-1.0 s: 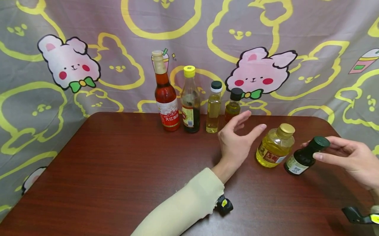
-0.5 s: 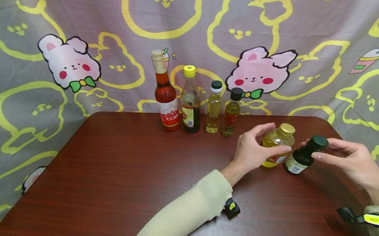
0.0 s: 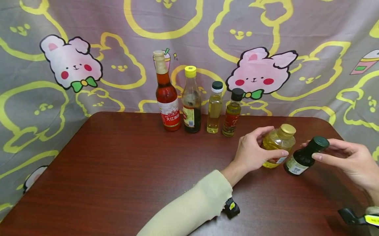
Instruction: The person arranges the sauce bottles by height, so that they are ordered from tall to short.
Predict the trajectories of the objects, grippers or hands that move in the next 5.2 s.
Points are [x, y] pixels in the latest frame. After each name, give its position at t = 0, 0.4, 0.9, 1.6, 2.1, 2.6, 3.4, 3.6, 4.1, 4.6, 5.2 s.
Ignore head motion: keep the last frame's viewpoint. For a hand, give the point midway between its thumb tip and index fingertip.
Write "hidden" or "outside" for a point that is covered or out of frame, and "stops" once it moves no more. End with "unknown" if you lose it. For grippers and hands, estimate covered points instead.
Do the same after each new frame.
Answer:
squat yellow oil bottle with gold cap: [278, 146] [278, 146] [278, 146] [278, 146] [279, 147] [278, 147] [267, 133] [264, 128] [260, 122] stops
left hand: [281, 138] [280, 142] [279, 143] [279, 144] [279, 145] [280, 144] [270, 128] [267, 123] [261, 118] [258, 117] [258, 116]

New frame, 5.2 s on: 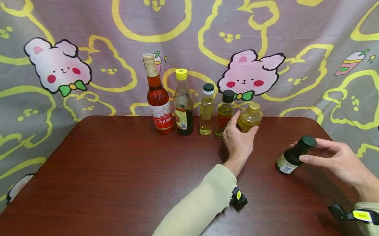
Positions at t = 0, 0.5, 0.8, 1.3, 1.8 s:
small dark sauce bottle with green cap: [294, 155] [292, 154] [291, 144] [283, 126] [276, 126]
right hand: [300, 150] [296, 148] [296, 138] [287, 119] [281, 117]

